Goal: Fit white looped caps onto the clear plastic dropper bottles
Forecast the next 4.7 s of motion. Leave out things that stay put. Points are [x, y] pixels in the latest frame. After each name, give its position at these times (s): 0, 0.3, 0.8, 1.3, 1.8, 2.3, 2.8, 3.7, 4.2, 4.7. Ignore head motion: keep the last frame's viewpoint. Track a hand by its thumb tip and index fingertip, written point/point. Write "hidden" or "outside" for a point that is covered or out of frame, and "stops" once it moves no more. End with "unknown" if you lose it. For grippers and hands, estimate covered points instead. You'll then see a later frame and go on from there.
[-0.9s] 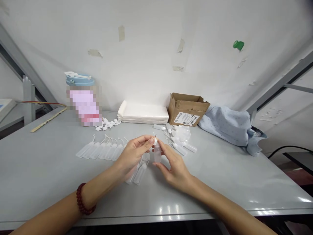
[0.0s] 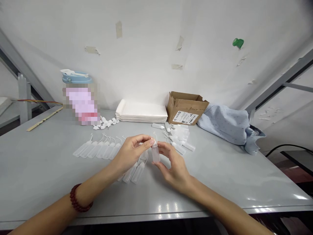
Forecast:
clear plastic dropper bottle: [156, 153] [155, 154] [154, 159] [154, 156] [155, 152] [157, 149] [159, 146] [159, 149] stops
white dropper cap: [154, 142] [152, 143] [153, 145] [150, 144] [149, 142] [148, 142] [149, 141] [152, 148] [152, 147] [153, 150]
left hand: [155, 140]/[157, 144] [154, 141]/[155, 147] [156, 143]/[157, 149] [151, 142]/[152, 148] [148, 141]/[149, 144] [149, 143]/[150, 142] [151, 143]/[151, 142] [154, 150]/[155, 151] [154, 147]/[156, 150] [154, 150]/[149, 164]
right hand: [157, 161]/[156, 143] [156, 162]/[154, 143] [151, 170]/[153, 141] [152, 169]/[155, 141] [158, 161]/[153, 150] [162, 149]/[157, 154] [162, 151]/[160, 146] [164, 144]/[165, 153] [165, 149]/[162, 144] [165, 148]/[161, 147]

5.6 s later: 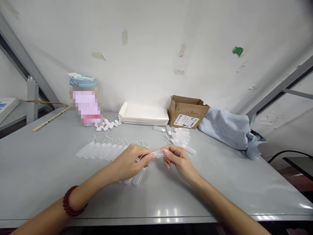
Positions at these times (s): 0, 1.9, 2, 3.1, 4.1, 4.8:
clear plastic dropper bottle: [138, 178] [138, 176] [138, 176] [154, 154] [153, 157] [155, 153]
white dropper cap: hidden hidden [122, 128] [152, 140] [153, 145] [151, 145]
right hand: [164, 149]/[161, 156] [127, 196]/[145, 168] [127, 197]/[145, 169] [153, 163]/[156, 139] [153, 166]/[155, 139] [156, 160]/[156, 145]

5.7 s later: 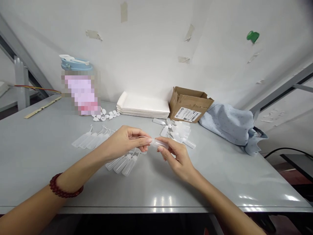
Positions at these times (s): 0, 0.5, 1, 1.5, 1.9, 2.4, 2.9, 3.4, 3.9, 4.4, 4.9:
clear plastic dropper bottle: [159, 144] [162, 146] [160, 144] [162, 144] [163, 146] [167, 140] [179, 132] hidden hidden hidden hidden
white dropper cap: [151, 141] [155, 143] [153, 143] [154, 143] [154, 145] [158, 138] hidden hidden hidden hidden hidden
clear plastic dropper bottle: [129, 167] [129, 167] [129, 167] [129, 167] [129, 167] [129, 167] [129, 167] [129, 167] [129, 167] [154, 146] [152, 144]
white dropper cap: hidden hidden hidden hidden hidden hidden hidden hidden [116, 114] [140, 134] [146, 142]
left hand: [152, 141]/[153, 142] [156, 144]/[155, 146] [156, 142]/[151, 153] [156, 145]/[153, 152] [157, 146]/[150, 159] [146, 137]/[146, 139] [115, 118]/[110, 118] [118, 115]/[116, 116] [118, 115]/[116, 116] [142, 133]/[141, 137] [147, 143]/[146, 146]
right hand: [160, 148]/[154, 141] [162, 141]/[163, 151] [162, 147]/[158, 141] [160, 145]/[156, 147] [162, 149]/[157, 144] [165, 138]/[164, 142] [173, 134]/[177, 123] [123, 178]/[141, 158] [117, 179]/[138, 164] [151, 150]/[149, 136] [153, 147]/[147, 140]

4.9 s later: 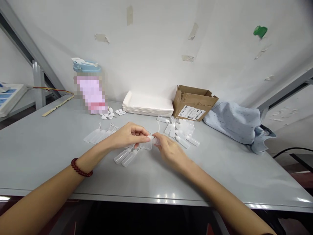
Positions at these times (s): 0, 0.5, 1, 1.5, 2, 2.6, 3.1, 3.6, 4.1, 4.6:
clear plastic dropper bottle: [156, 140] [157, 142] [159, 142] [160, 140] [160, 142] [159, 143] [161, 145] stops
white dropper cap: [150, 138] [151, 140] [153, 140] [154, 140] [154, 141] [153, 143] [157, 144] [158, 146] stops
left hand: [151, 139]/[150, 142] [153, 142]/[151, 146] [153, 142]/[155, 144] [157, 142]/[157, 145] [157, 143]/[156, 149] [157, 147]/[151, 152] [158, 147]/[151, 153] [160, 149]/[156, 154] [160, 149]/[155, 157] [159, 149]/[151, 158]
right hand: [157, 144]/[151, 136] [156, 143]/[154, 131] [154, 143]/[155, 139] [157, 138]/[160, 137] [157, 138]/[161, 139] [156, 139]/[159, 143] [157, 136]/[158, 142] [159, 133]/[159, 142] [159, 139]/[158, 144] [159, 137]/[159, 145]

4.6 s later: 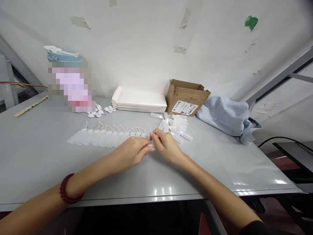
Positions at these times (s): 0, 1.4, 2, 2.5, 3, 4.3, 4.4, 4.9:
clear plastic dropper bottle: hidden [142, 140] [142, 141] [149, 136] [154, 134] [151, 135] stops
white dropper cap: hidden hidden hidden [103, 113] [138, 125] [146, 128] stops
left hand: [152, 146]/[144, 156] [98, 115]/[101, 112] [100, 116]/[101, 115] [105, 113]/[103, 112] [140, 125]/[139, 125] [147, 129]/[145, 124] stops
right hand: [152, 134]/[152, 142] [140, 148]/[142, 133] [138, 151]/[142, 134] [150, 144]/[147, 127] [151, 138]/[149, 128] [149, 140]/[147, 129] stops

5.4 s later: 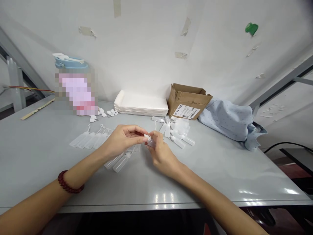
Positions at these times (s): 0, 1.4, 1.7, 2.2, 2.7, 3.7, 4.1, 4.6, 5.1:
clear plastic dropper bottle: [151, 142] [150, 143] [150, 143] [151, 143] [154, 139] [155, 141] [158, 143] [157, 138] [156, 138]
left hand: [148, 138]/[149, 135] [148, 141]/[148, 138] [148, 139]/[147, 139] [148, 140]/[148, 144] [147, 136]/[145, 142] [147, 142]/[147, 146] [145, 142]/[150, 143] [147, 139]/[147, 140] [147, 139]/[147, 141]
right hand: [149, 148]/[147, 136] [149, 147]/[150, 140] [149, 147]/[149, 141] [148, 146]/[147, 134] [154, 137]/[153, 140] [154, 135]/[156, 143] [154, 135]/[160, 146] [150, 137]/[151, 138] [151, 138]/[150, 138]

